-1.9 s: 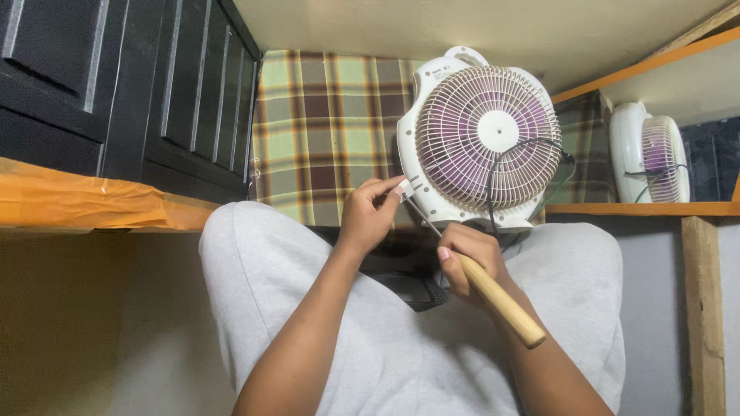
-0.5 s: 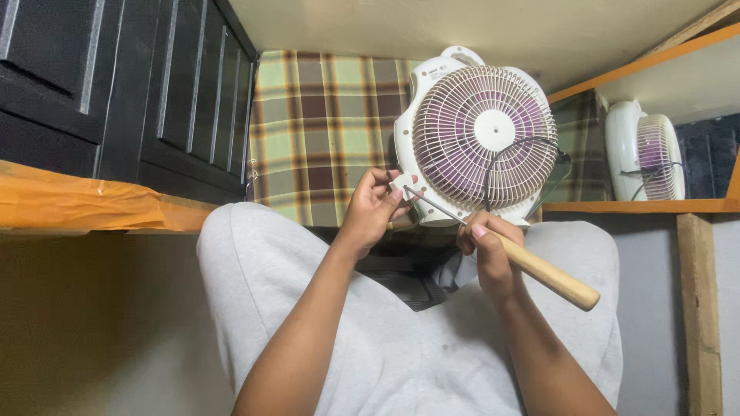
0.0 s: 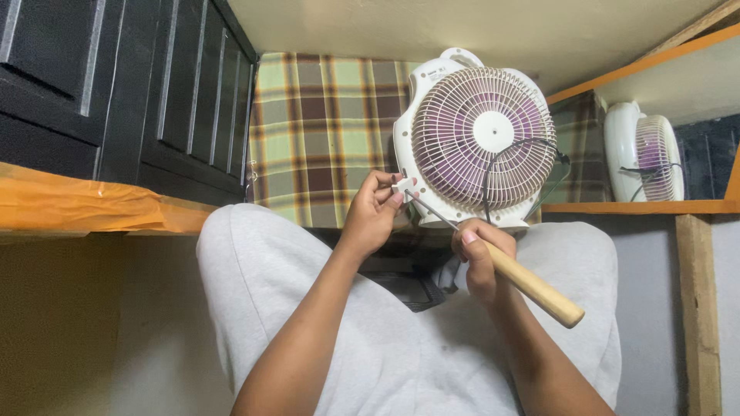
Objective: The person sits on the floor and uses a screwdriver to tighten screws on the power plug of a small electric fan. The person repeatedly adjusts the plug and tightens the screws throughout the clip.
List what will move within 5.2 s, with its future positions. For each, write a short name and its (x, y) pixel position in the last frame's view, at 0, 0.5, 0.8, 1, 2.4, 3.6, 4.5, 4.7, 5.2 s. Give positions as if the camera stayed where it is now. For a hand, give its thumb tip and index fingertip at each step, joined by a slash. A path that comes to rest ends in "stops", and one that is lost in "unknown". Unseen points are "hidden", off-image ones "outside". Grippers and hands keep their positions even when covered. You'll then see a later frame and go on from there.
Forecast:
wooden-handled screwdriver: (498, 259) (504, 256) (492, 261) (492, 261) (493, 258) (452, 267) (451, 264) (461, 256) (446, 269)
white power plug: (405, 188) (404, 185) (401, 184) (402, 185) (404, 192) (396, 195) (395, 196) (395, 200) (397, 216)
left hand: (400, 191)/(401, 181) (400, 190)/(400, 178) (397, 188)/(400, 174) (398, 189)/(402, 173) (399, 191)/(405, 171) (393, 190)/(397, 178) (391, 189)/(397, 179) (391, 193)/(397, 183) (395, 212)/(403, 203)
right hand: (469, 234)/(464, 253) (475, 223)/(463, 242) (459, 232)/(452, 250) (461, 232)/(452, 250) (460, 235)/(454, 253) (425, 235)/(421, 255) (423, 233)/(428, 250) (426, 233)/(436, 251) (412, 255)/(430, 262)

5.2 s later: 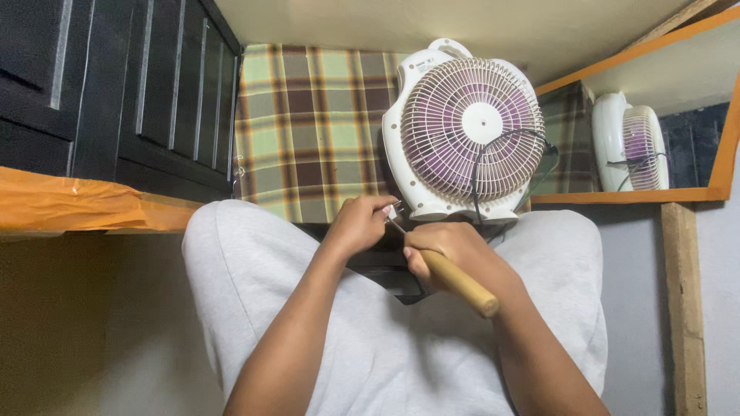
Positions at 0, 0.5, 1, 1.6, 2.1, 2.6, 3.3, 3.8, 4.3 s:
wooden-handled screwdriver: (438, 265) (488, 239) (587, 212) (601, 236) (559, 269) (486, 286) (481, 294) (475, 297) (430, 344)
white power plug: (390, 213) (380, 196) (409, 204) (425, 222) (423, 220) (399, 225) (396, 224) (403, 230) hidden
left hand: (387, 209)/(395, 199) (375, 187)/(384, 183) (408, 211)/(416, 186) (426, 233)/(430, 208) (416, 209)/(435, 202) (373, 206)/(398, 209) (383, 201)/(404, 210) (395, 201)/(412, 220) (409, 194)/(407, 245)
right hand: (404, 252)/(422, 258) (455, 224)/(450, 204) (573, 196)/(548, 224) (574, 212)/(552, 241) (526, 248)/(519, 268) (455, 261)/(455, 276) (446, 277)/(456, 284) (435, 281)/(452, 287) (394, 330)/(421, 322)

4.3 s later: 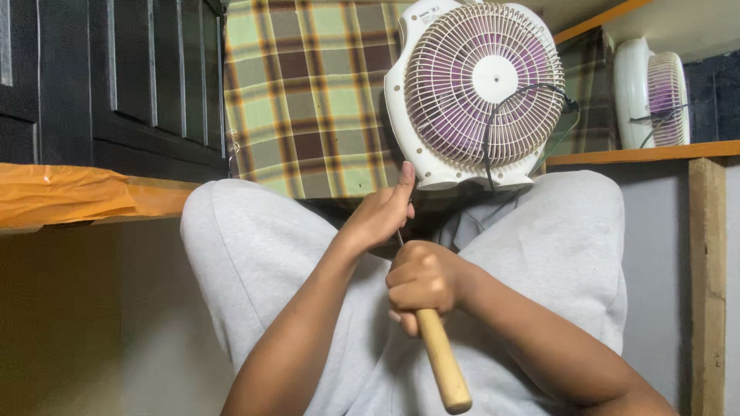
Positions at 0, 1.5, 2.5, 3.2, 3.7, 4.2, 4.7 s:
wooden-handled screwdriver: (430, 324) (476, 284) (532, 282) (541, 263) (508, 270) (497, 267) (492, 282)
left hand: (406, 166)/(406, 219) (392, 167)/(417, 208) (376, 154)/(411, 201) (368, 161)/(428, 181) (371, 163)/(419, 179) (393, 168)/(421, 206) (390, 163)/(421, 197)
right hand: (392, 311)/(420, 301) (432, 278)/(455, 278) (485, 277)/(497, 278) (499, 249)/(509, 259) (467, 253)/(480, 259) (455, 264)/(475, 266) (451, 273)/(468, 272)

